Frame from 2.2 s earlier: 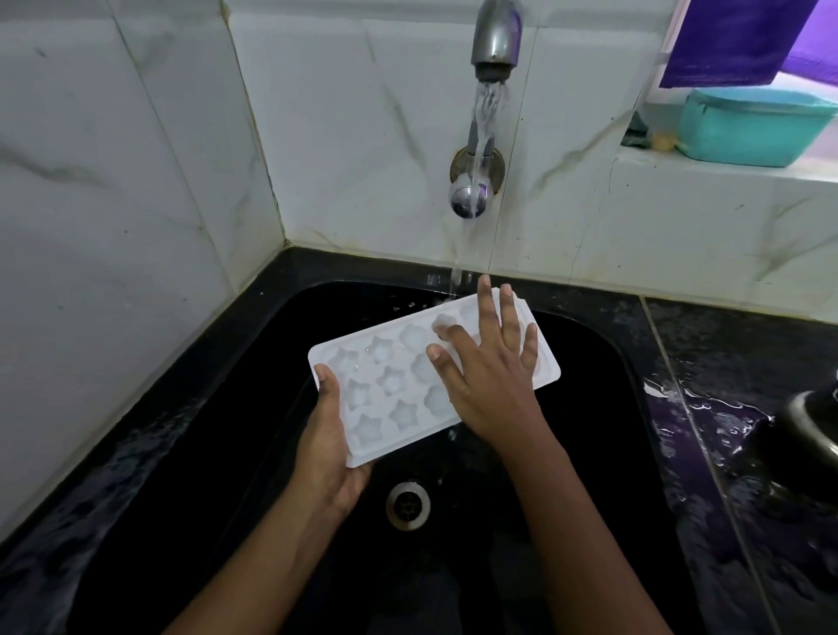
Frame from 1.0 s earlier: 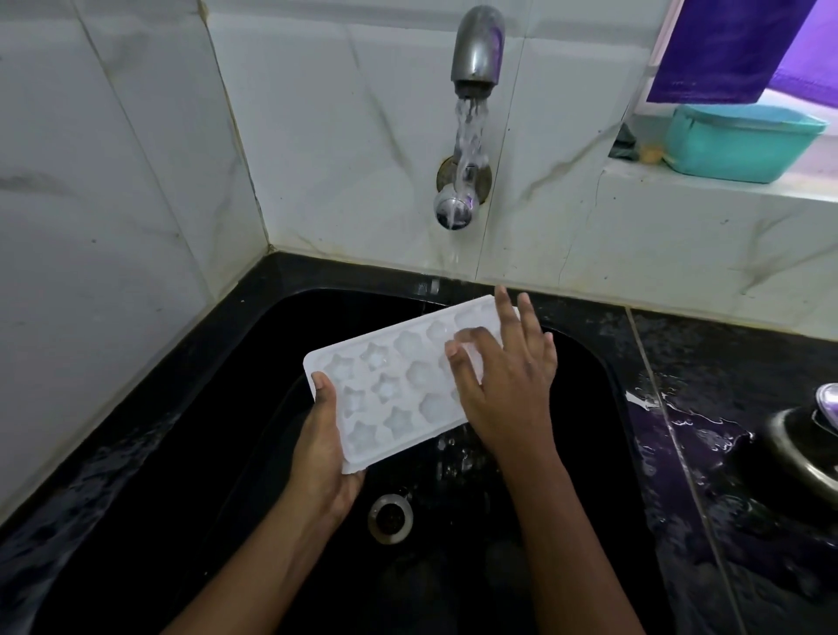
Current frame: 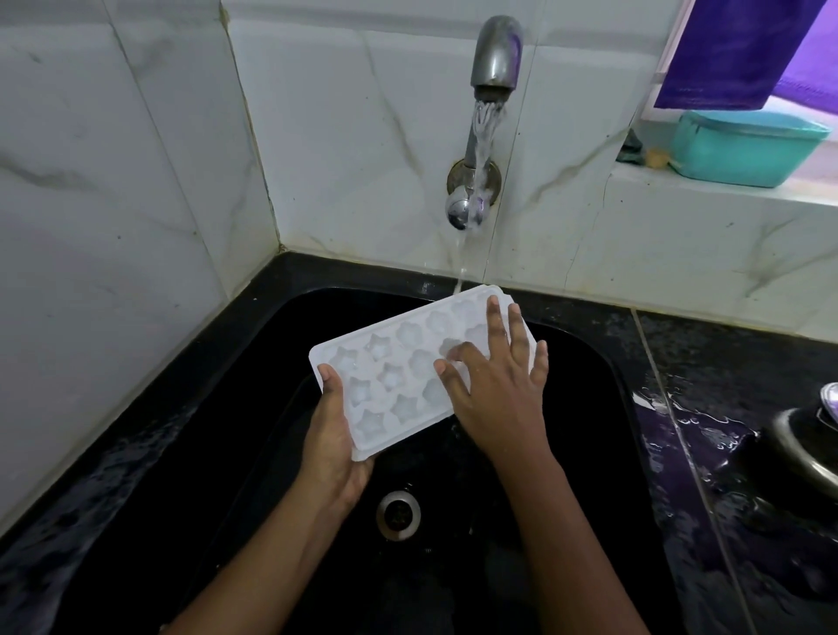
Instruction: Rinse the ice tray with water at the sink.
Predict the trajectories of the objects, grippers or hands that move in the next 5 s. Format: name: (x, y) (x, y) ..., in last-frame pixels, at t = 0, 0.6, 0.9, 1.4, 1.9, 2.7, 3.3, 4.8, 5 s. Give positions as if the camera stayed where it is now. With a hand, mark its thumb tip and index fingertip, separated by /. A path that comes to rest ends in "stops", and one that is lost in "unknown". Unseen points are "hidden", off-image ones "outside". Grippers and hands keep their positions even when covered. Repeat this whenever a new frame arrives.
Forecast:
white plastic ice tray: (427, 369) (418, 363) (417, 363) (425, 369) (414, 362) (411, 358) (406, 358) (410, 368) (417, 370)
right hand: (437, 358)/(446, 356) (434, 355)/(434, 348) (431, 358)/(431, 345) (433, 360)/(440, 350) (434, 362)/(429, 344) (444, 363)/(450, 373) (446, 368)/(449, 380) (438, 378)/(440, 379) (449, 371)/(448, 371)

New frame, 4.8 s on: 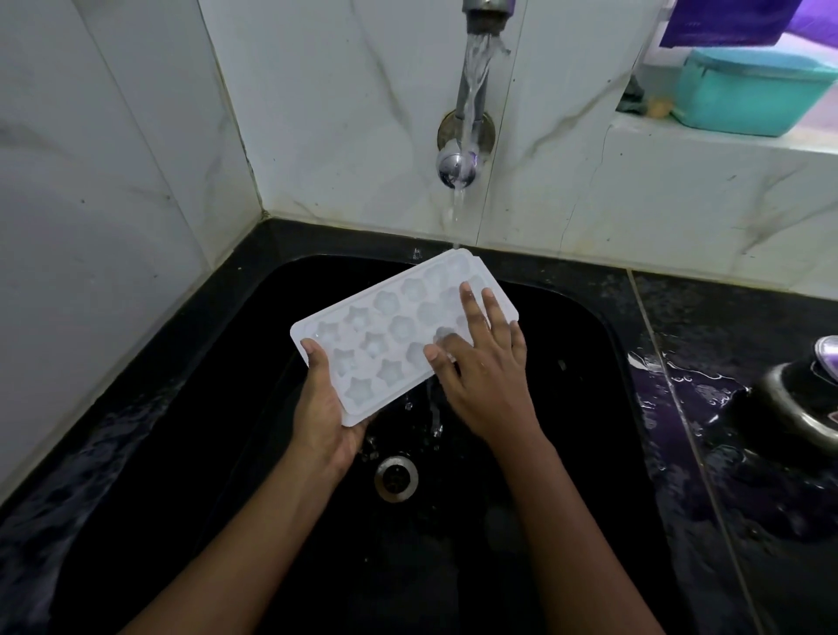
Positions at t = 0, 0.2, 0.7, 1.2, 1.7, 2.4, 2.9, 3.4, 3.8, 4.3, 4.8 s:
white plastic ice tray: (403, 334) (411, 335) (445, 348) (456, 327) (462, 331) (462, 338) (458, 335) (461, 334) (465, 338) (468, 336) (445, 326)
left hand: (306, 334)/(364, 327) (313, 336)/(369, 329) (343, 332)/(396, 335) (351, 315)/(409, 320) (360, 318)/(413, 318) (361, 320)/(411, 321) (362, 321)/(412, 320) (364, 321)/(417, 321) (367, 321)/(418, 320) (370, 322)/(423, 322) (351, 319)/(401, 318)
right hand: (433, 343)/(435, 345) (443, 336)/(443, 336) (481, 315)/(476, 320) (444, 308)/(447, 296) (418, 311)/(431, 303) (441, 309)/(442, 310) (425, 323)/(429, 303) (434, 307)/(440, 304) (429, 316)/(434, 308) (442, 304)/(451, 307) (468, 317)/(467, 302)

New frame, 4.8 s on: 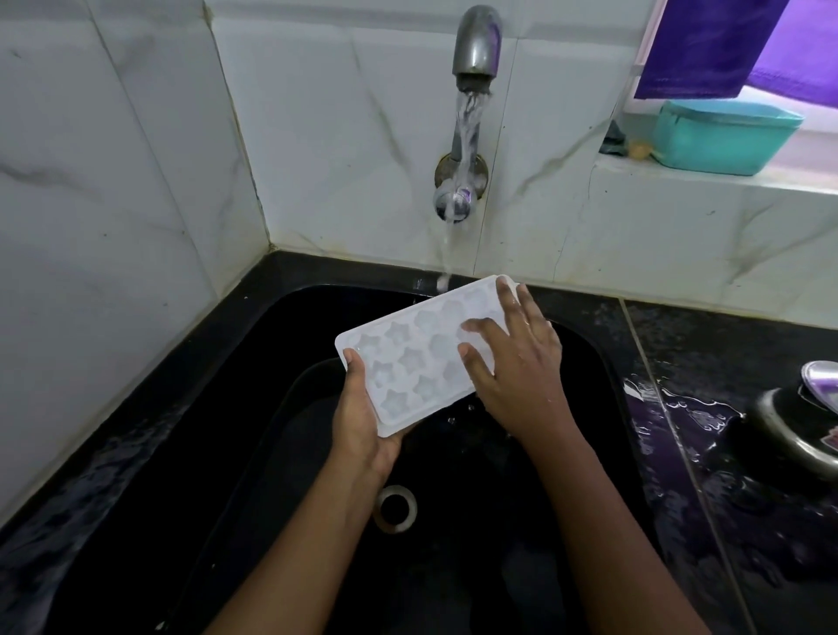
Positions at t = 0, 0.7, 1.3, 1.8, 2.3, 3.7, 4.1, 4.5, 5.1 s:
white plastic ice tray: (443, 352) (444, 355) (446, 358) (450, 359) (442, 357) (417, 348) (427, 350) stops
left hand: (351, 345)/(400, 344) (351, 347)/(404, 343) (352, 349)/(405, 345) (359, 352)/(408, 348) (354, 352)/(402, 348) (329, 351)/(380, 344) (337, 353)/(384, 345) (339, 352)/(385, 345) (344, 354)/(393, 348)
right hand: (463, 342)/(463, 329) (420, 365)/(431, 353) (418, 369)/(429, 352) (433, 358)/(440, 358) (430, 367)/(430, 351) (429, 378)/(430, 374) (436, 368)/(442, 376) (425, 374)/(431, 373) (432, 378)/(440, 378)

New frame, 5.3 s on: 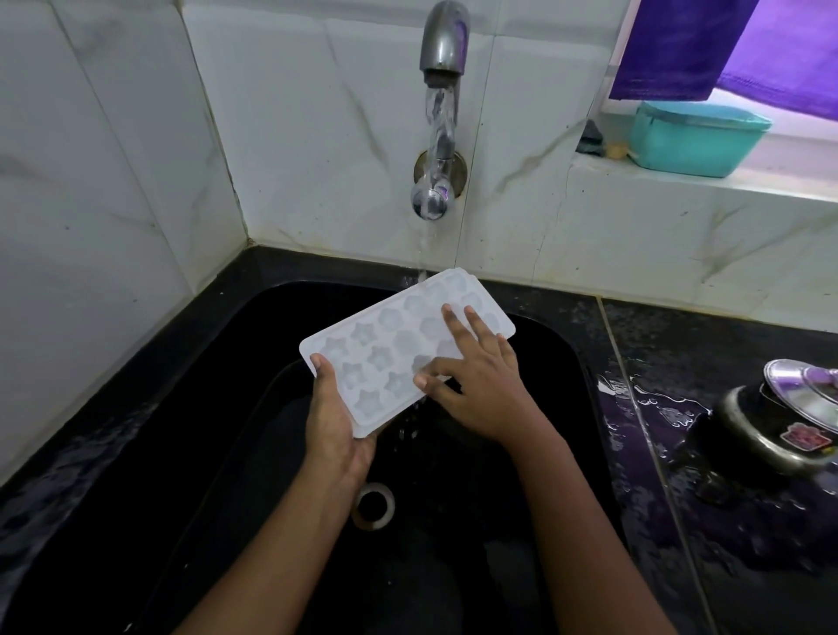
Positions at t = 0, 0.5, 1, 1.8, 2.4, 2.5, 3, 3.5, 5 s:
white plastic ice tray: (407, 348) (410, 352) (428, 355) (468, 375) (458, 368) (449, 366) (458, 370) (455, 368) (445, 358)
left hand: (316, 351)/(364, 344) (321, 353)/(373, 347) (334, 352)/(384, 348) (372, 355)/(423, 357) (369, 355)/(415, 355) (364, 355)/(411, 353) (372, 356)/(414, 354) (370, 355)/(411, 355) (360, 355)/(412, 349)
right hand: (411, 372)/(417, 377) (401, 377)/(413, 377) (427, 365)/(432, 378) (410, 349)/(419, 346) (402, 345)/(410, 346) (389, 357)/(397, 345) (406, 348)/(414, 349) (406, 349)/(410, 349) (411, 376)/(412, 375)

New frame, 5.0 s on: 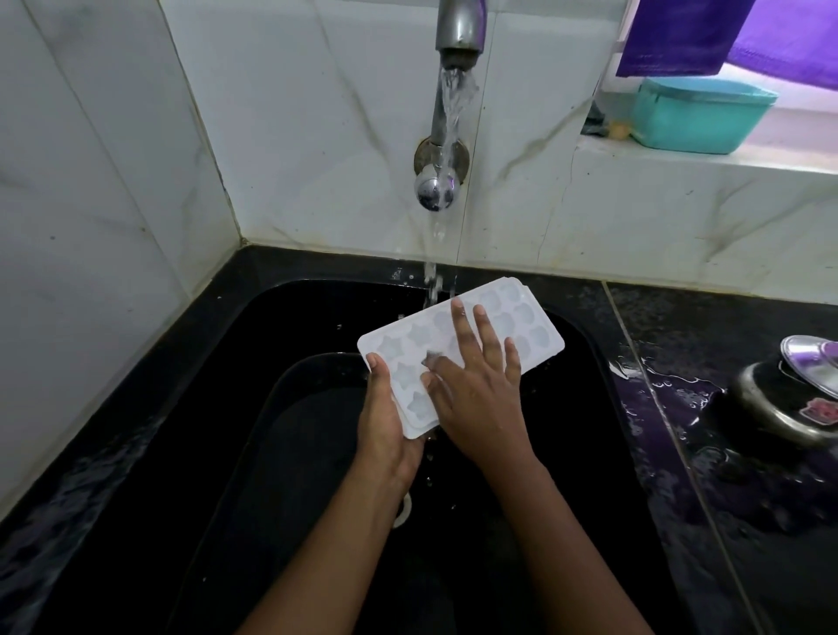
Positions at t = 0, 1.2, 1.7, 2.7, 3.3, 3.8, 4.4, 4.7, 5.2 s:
white plastic ice tray: (460, 352) (456, 347) (461, 351) (425, 337) (433, 336) (433, 335) (440, 335) (436, 336) (469, 346)
left hand: (372, 354)/(424, 344) (365, 356)/(419, 344) (370, 357)/(423, 346) (342, 353)/(394, 339) (348, 358)/(403, 344) (353, 360)/(404, 347) (354, 359)/(407, 345) (353, 359)/(405, 345) (377, 357)/(432, 349)
right hand: (427, 373)/(426, 371) (420, 372)/(425, 365) (409, 374)/(423, 367) (424, 385)/(414, 374) (426, 383)/(428, 385) (429, 384)/(434, 384) (423, 384)/(432, 384) (418, 384)/(427, 384) (452, 351)/(452, 357)

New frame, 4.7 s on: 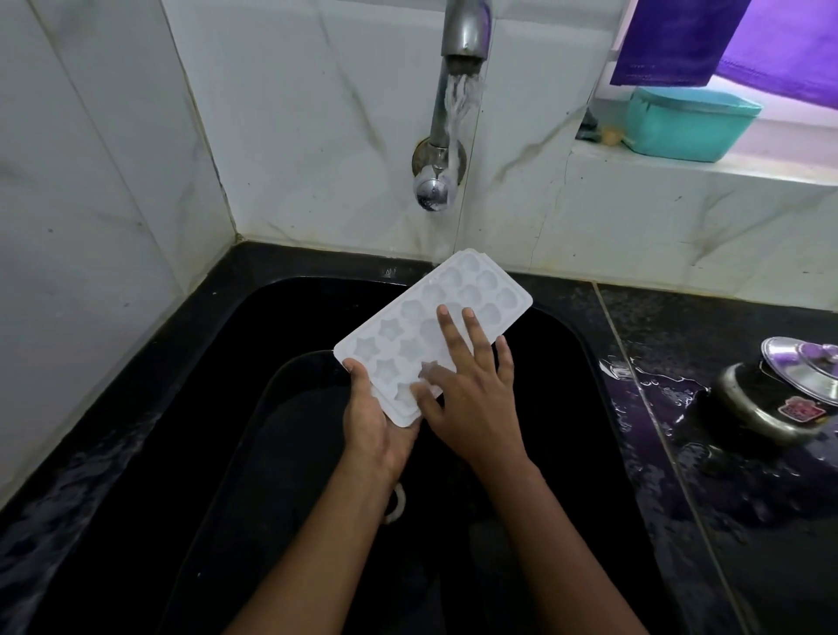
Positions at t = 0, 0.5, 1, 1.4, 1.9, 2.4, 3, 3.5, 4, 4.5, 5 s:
white plastic ice tray: (432, 334) (465, 345) (492, 365) (489, 366) (489, 361) (488, 361) (479, 370) (462, 353) (439, 332) (457, 339) (467, 346)
left hand: (350, 356)/(401, 343) (374, 355)/(428, 347) (403, 360)/(448, 356) (406, 357)/(445, 351) (410, 355)/(446, 350) (405, 357)/(442, 353) (404, 358)/(437, 350) (396, 352)/(428, 350) (362, 354)/(409, 342) (378, 358)/(428, 358) (387, 362)/(436, 365)
right hand: (415, 381)/(424, 381) (449, 349)/(448, 355) (414, 358)/(418, 365) (398, 361)/(408, 359) (405, 356)/(416, 358) (408, 358)/(412, 356) (414, 351)/(415, 351) (387, 361)/(386, 349) (420, 373)/(409, 366) (393, 378)/(398, 374) (408, 375)/(414, 389)

